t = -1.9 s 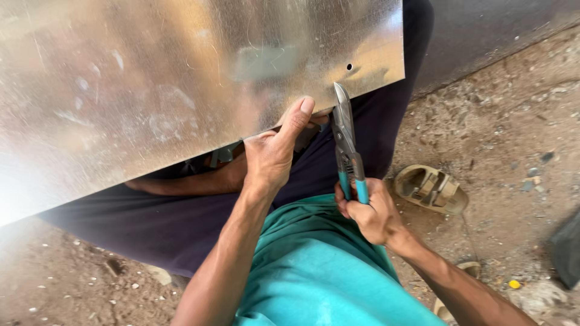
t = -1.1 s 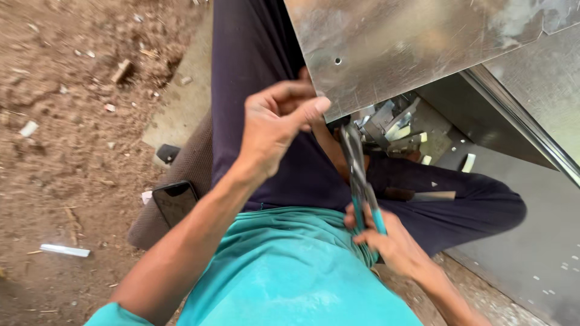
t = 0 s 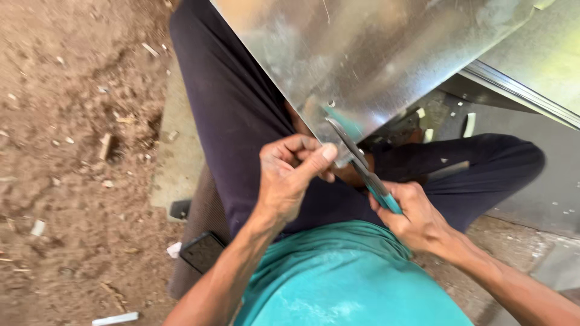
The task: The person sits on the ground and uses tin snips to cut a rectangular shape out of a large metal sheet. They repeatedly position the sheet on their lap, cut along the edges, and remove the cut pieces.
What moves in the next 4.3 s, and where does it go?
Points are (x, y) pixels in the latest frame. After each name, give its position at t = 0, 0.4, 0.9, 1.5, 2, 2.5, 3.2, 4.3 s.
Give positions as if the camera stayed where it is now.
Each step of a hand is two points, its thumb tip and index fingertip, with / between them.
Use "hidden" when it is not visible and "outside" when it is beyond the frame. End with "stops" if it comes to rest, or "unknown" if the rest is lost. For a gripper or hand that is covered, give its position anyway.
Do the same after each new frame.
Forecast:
tin snips with teal handles: (364, 170) (357, 164) (362, 181) (367, 141) (358, 96) (373, 143) (414, 187) (417, 177)
large shiny metal sheet: (372, 59) (355, 59) (375, 43) (323, 8) outside (339, 28) (472, 76) (390, 77)
small rectangular metal offcut: (333, 147) (337, 153) (276, 89) hidden hidden hidden hidden hidden
left hand: (330, 151)/(329, 154) (336, 160)/(333, 162) (273, 105)/(266, 97) (265, 112)/(276, 113) (228, 109)/(242, 90) (294, 89)/(292, 93) (491, 146)/(483, 141) (410, 132)/(402, 123)
right hand: (382, 211)/(377, 206) (384, 209)/(377, 200) (388, 230)/(386, 225) (388, 192)/(366, 171) (397, 128)/(385, 119) (406, 197)/(373, 185) (418, 227)/(408, 194) (423, 210)/(417, 208)

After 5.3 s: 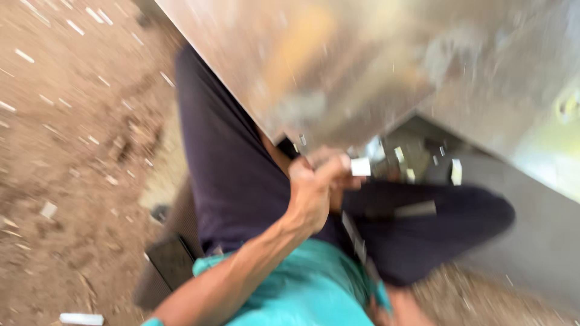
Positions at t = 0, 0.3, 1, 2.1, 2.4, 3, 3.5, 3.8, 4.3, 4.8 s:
tin snips with teal handles: (362, 254) (363, 255) hidden (384, 315) stops
large shiny metal sheet: (326, 63) (384, 2) outside hidden hidden hidden hidden hidden hidden hidden
large shiny metal sheet: (517, 118) (517, 118) (517, 118) (517, 118) (526, 99) (482, 151) (496, 195) (502, 208) stops
small dark metal template: (399, 242) (399, 242) (399, 242) (399, 242) (399, 242) (468, 288) outside (538, 317) (532, 311) (527, 305)
left hand: (346, 160)/(349, 159) (257, 73)/(277, 73) (407, 68)/(406, 92) (370, 226)/(377, 207) (444, 219)/(445, 189) (454, 229)/(534, 256) (483, 236)/(545, 267) (492, 253)/(547, 275) (495, 260)/(549, 278) (485, 253)/(547, 274)
right hand: (386, 288)/(383, 283) (360, 261)/(363, 251) outside/(579, 199) outside outside (435, 285)/(439, 266) outside outside (528, 311)/(526, 311) outside

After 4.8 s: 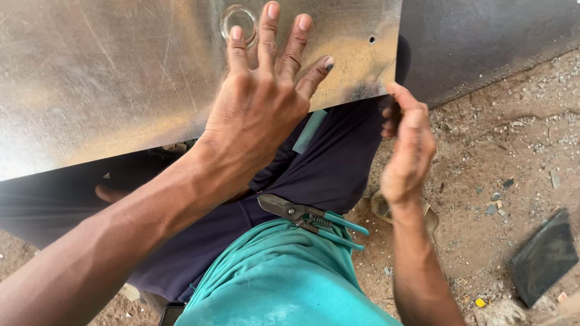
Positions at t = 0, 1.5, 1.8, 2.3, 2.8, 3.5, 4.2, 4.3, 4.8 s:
tin snips with teal handles: (306, 217) (306, 217) (320, 200) (227, 190) (217, 183) (283, 175) (292, 155) (293, 151) (294, 141)
large shiny metal sheet: (181, 72) (152, 98) (156, 116) (54, 180) (55, 195) (116, 132) (141, 120) (138, 116) (115, 122)
small dark metal template: (373, 91) (333, 125) stops
left hand: (280, 97)/(332, 57) (295, 115)/(299, 104) (194, 153)/(205, 137) (131, 236)/(137, 203) (110, 235)/(122, 211) (233, 140)/(240, 127) (252, 136)/(255, 125) (252, 133)/(255, 124) (251, 139)/(259, 135)
right hand: (406, 115)/(393, 94) (349, 229)/(349, 191) (346, 220)/(343, 205) (283, 215)/(262, 200) (266, 199)/(264, 193) (276, 241)/(261, 209) (284, 203)/(275, 196) (281, 201)/(273, 195) (284, 188)/(277, 184)

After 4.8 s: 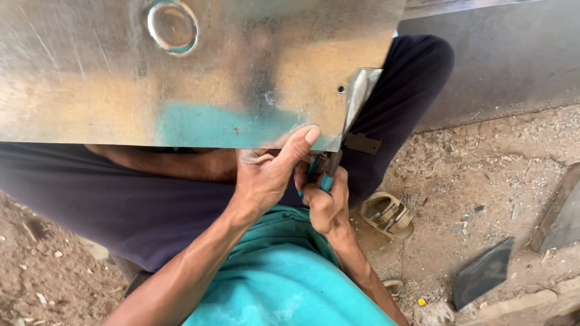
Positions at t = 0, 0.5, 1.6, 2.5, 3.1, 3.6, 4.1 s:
tin snips with teal handles: (337, 149) (360, 147) (334, 189) (243, 126) (274, 150) (308, 174) (320, 131)
large shiny metal sheet: (190, 72) (222, 5) (173, 44) (140, 65) (124, 66) (147, 77) (95, 27)
left hand: (310, 137)/(315, 135) (342, 90)/(340, 81) (270, 100)/(272, 103) (146, 128)/(134, 97) (133, 134)/(117, 122) (237, 105)/(229, 90) (206, 70)/(218, 60)
right hand: (312, 190)/(304, 183) (322, 200)/(311, 161) (334, 223)/(325, 206) (284, 157)/(286, 151) (318, 175)/(317, 177) (330, 208)/(331, 207) (308, 199)/(296, 171)

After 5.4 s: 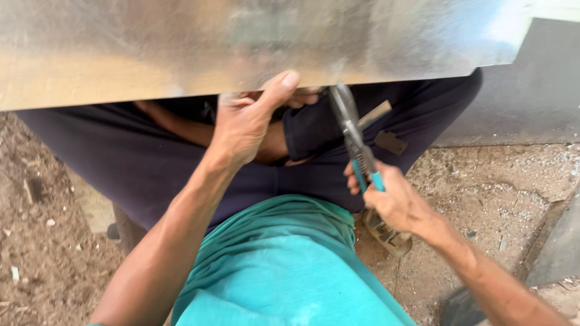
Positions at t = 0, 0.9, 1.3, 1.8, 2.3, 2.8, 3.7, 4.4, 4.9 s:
tin snips with teal handles: (355, 140) (347, 128) (380, 128) (375, 134) (346, 152) (274, 122) (266, 123) (326, 212) (271, 196)
large shiny metal sheet: (254, 45) (214, 48) (210, 48) (230, 48) (200, 26) (157, 48) (103, 92) (129, 57) outside
left hand: (290, 85)/(300, 81) (353, 88)/(352, 80) (348, 71)/(343, 76) (352, 114)/(324, 118) outside/(22, 107) (159, 83)/(180, 72) (241, 81)/(245, 64) (281, 86)/(278, 80) outside
right hand: (367, 202)/(348, 181) (305, 182)/(300, 174) (379, 176)/(384, 167) (361, 180)/(353, 174) (350, 194)/(340, 190) (315, 171)/(295, 158) (260, 190)/(256, 184) (345, 240)/(354, 232) (217, 32)/(206, 31)

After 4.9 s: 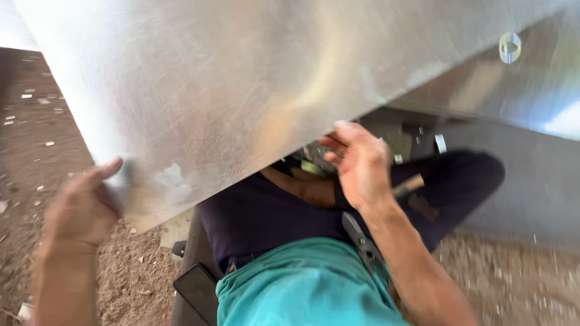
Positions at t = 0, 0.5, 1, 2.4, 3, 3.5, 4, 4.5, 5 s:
tin snips with teal handles: (364, 246) (364, 246) (364, 246) (364, 246) (364, 246) (364, 246) (373, 259) (444, 250) (445, 226)
large shiny metal sheet: (236, 81) outside (254, 32) (293, 98) (290, 100) (295, 110) (313, 113) (358, 119) (372, 133)
small dark metal template: (423, 208) (423, 208) (423, 208) hidden (416, 138) (402, 187) (391, 224) stops
left hand: (60, 163)/(49, 147) outside/(63, 3) (136, 121)/(151, 122) (357, 157)/(359, 169) (346, 160)/(351, 174) (349, 154)/(350, 169) (327, 152)/(327, 159) (436, 171)/(430, 172) (448, 182)/(450, 184)

